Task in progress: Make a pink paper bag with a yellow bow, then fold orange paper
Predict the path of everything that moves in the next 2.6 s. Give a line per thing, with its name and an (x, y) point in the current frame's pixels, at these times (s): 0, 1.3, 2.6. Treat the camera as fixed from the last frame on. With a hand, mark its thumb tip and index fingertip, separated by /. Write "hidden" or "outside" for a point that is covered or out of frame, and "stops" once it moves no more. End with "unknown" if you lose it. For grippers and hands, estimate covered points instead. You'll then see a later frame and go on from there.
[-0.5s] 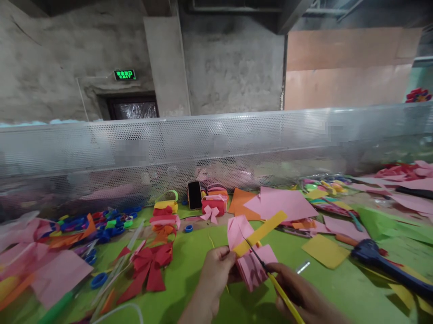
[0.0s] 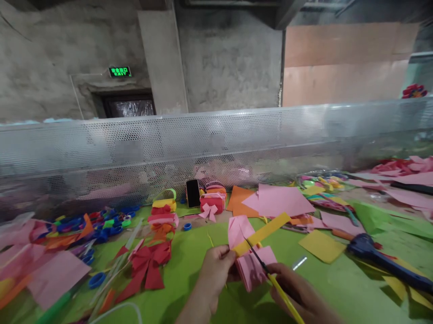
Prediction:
pink paper bag with yellow tabs: (250, 253) (261, 261) (256, 292)
yellow paper strip: (269, 229) (290, 265) (290, 265)
yellow and red handled scissors: (272, 280) (316, 246) (316, 246)
left hand: (240, 250)/(242, 257) (245, 250)/(241, 243) (238, 257)/(239, 256)
right hand: (268, 282)/(257, 276) (298, 256)/(289, 243) unknown

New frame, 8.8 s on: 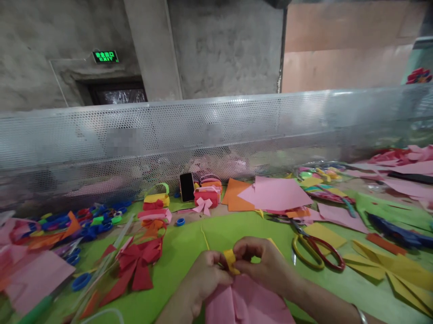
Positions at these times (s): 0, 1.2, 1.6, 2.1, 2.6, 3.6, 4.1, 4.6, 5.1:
pink paper bag with yellow tabs: (246, 302) (240, 302) (240, 303) (238, 301) (244, 299) (240, 272) (221, 237) (229, 234) (197, 211)
left hand: (233, 282)/(233, 266) (229, 286)/(235, 271) (230, 285)/(235, 272) (236, 277)/(230, 263) (234, 279)/(236, 258) (226, 265)/(227, 258) (218, 240)/(211, 232) (215, 242)/(209, 232) (190, 229)/(184, 224)
right hand: (238, 265)/(235, 261) (248, 267)/(236, 282) (253, 268)/(238, 284) (246, 266)/(233, 274) (240, 280)/(232, 266) (237, 249)/(239, 248) (236, 239)/(234, 239) (238, 243)/(237, 237) (294, 236)/(291, 242)

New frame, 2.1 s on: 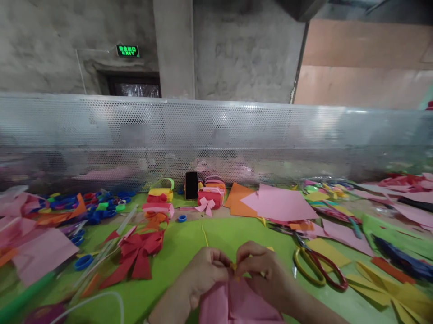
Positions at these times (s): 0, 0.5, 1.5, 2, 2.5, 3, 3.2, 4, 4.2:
pink paper bag with yellow tabs: (237, 302) (242, 302) (240, 275) (224, 238) (232, 236) (203, 209) (211, 216) (237, 246) (237, 246)
yellow paper strip: (270, 249) (270, 249) (270, 249) (270, 249) (270, 249) (270, 249) (270, 249) (240, 257) (244, 251)
left hand: (237, 278)/(232, 265) (233, 281)/(237, 260) (227, 266)/(228, 259) (221, 240)/(214, 231) (217, 242)/(212, 231) (194, 226)/(189, 219) (202, 234)/(196, 226) (232, 249)/(226, 252) (232, 254)/(229, 258)
right hand: (248, 270)/(234, 276) (239, 283)/(232, 268) (240, 251)/(241, 251) (240, 241)/(237, 241) (241, 246)/(240, 240) (300, 246)/(297, 252) (299, 277)/(297, 288) (258, 244)/(259, 255) (259, 245)/(255, 251)

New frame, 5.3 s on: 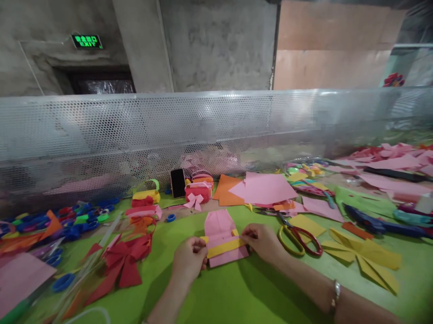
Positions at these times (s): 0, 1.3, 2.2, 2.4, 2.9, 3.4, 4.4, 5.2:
pink paper bag with yellow tabs: (223, 237) (224, 232) (225, 236) (225, 235) (224, 233) (205, 223) (194, 228) (194, 228)
yellow paper strip: (224, 248) (240, 213) stops
yellow and red handled scissors: (295, 236) (299, 231) (313, 227) (316, 230) stops
red paper strip: hidden hidden hidden hidden hidden hidden (243, 228) (218, 272)
large pink paper sheet: (269, 188) (269, 188) (269, 188) (269, 188) (271, 181) (268, 178) (277, 190) (277, 190)
left hand: (204, 250)/(206, 247) (208, 238)/(208, 239) (211, 241)/(212, 241) (210, 240)/(213, 242) (223, 254)/(225, 253) (220, 260)/(218, 244) (233, 246)/(233, 253) unknown
right hand: (243, 237)/(242, 240) (297, 246)/(294, 245) (301, 226)/(305, 230) unknown

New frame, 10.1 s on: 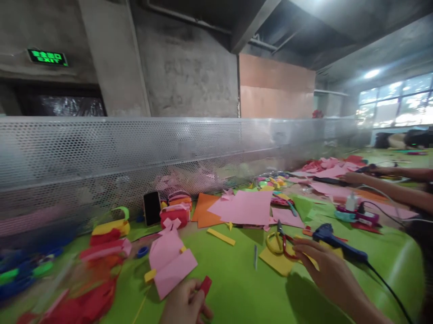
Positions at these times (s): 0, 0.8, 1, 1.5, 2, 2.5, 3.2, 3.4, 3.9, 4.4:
pink paper bag with yellow tabs: (170, 262) (173, 262) (172, 263) (193, 243) (193, 241) (193, 241) (192, 249) (188, 252) (181, 249) (182, 248)
red paper strip: hidden (226, 249) (224, 259) (226, 250) (225, 253) (227, 254) (227, 251) (226, 255) (211, 238) (206, 250)
right hand: (297, 250)/(290, 250) (210, 239)/(215, 239) (207, 244)/(212, 249) (203, 246)/(212, 243) (209, 253)/(209, 244) (211, 256)/(211, 248) (217, 260)/(213, 261) (214, 265)/(211, 266) (210, 256)/(209, 251) (210, 251)/(206, 253)

